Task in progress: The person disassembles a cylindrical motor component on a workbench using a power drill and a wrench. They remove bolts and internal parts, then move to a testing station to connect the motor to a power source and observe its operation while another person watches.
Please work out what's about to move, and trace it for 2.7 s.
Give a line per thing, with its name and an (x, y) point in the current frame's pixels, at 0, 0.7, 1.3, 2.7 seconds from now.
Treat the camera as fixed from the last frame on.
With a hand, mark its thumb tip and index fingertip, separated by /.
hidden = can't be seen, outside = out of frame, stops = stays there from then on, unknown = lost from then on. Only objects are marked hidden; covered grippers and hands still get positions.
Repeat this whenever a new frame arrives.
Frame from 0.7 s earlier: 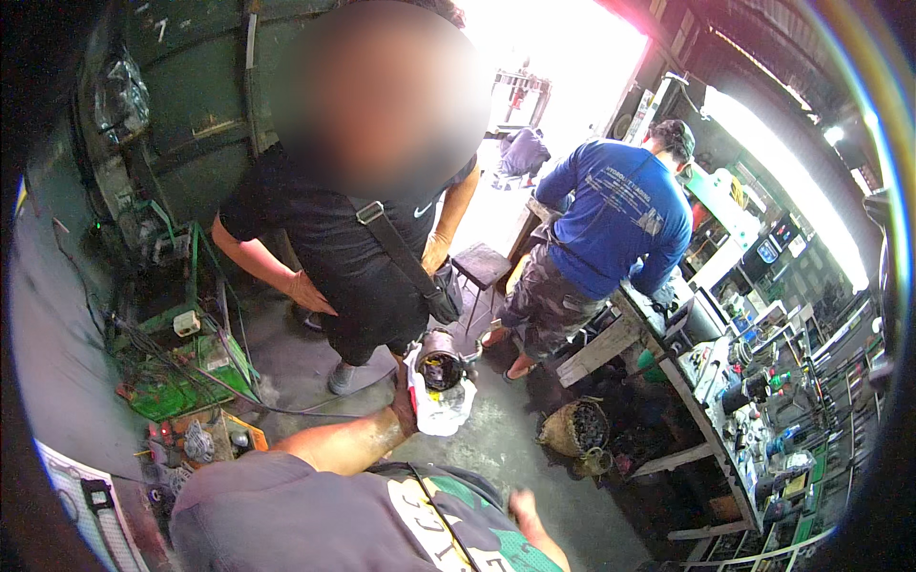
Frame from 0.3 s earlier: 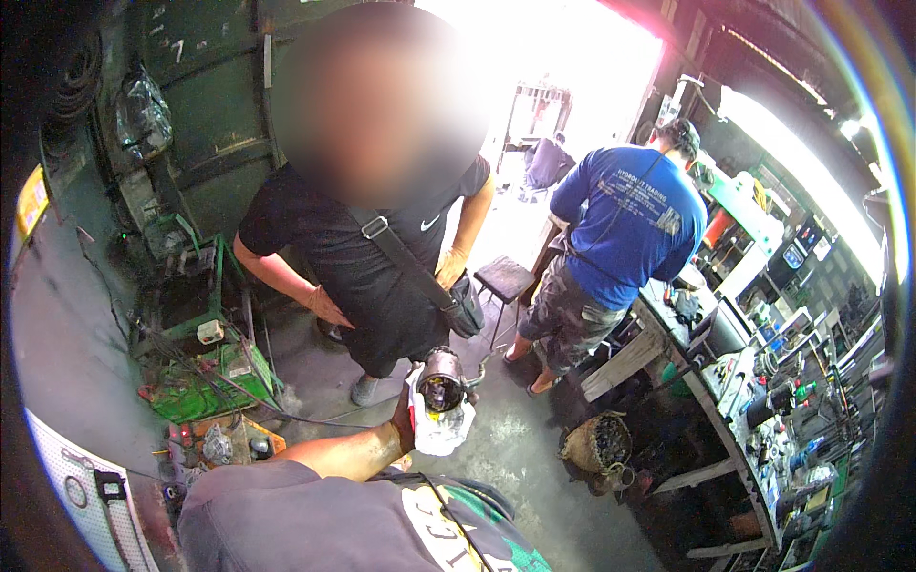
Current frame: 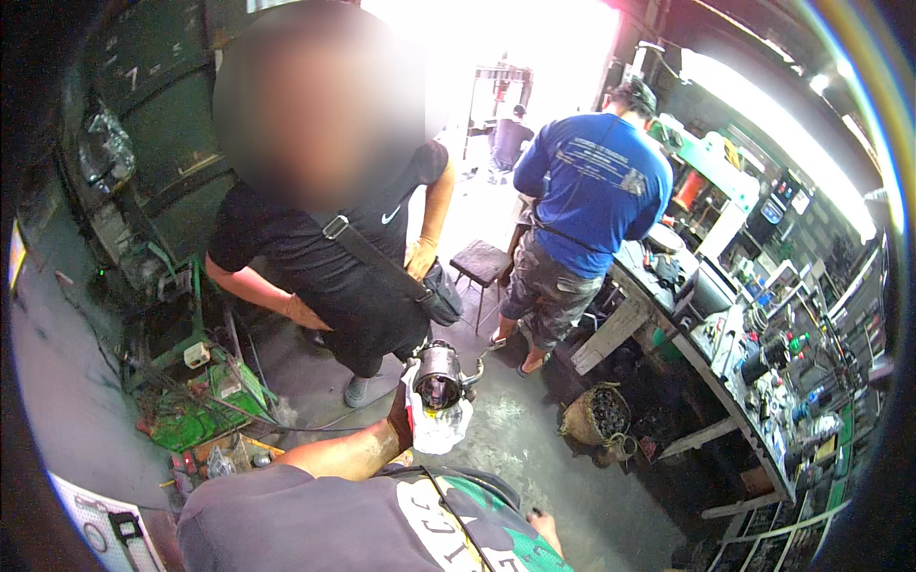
white rag: (439, 430) (428, 447) (444, 444) (429, 438)
right hand: (528, 516)/(532, 508) (528, 542)/(527, 546) (540, 511)/(537, 512) (529, 510)/(526, 517)

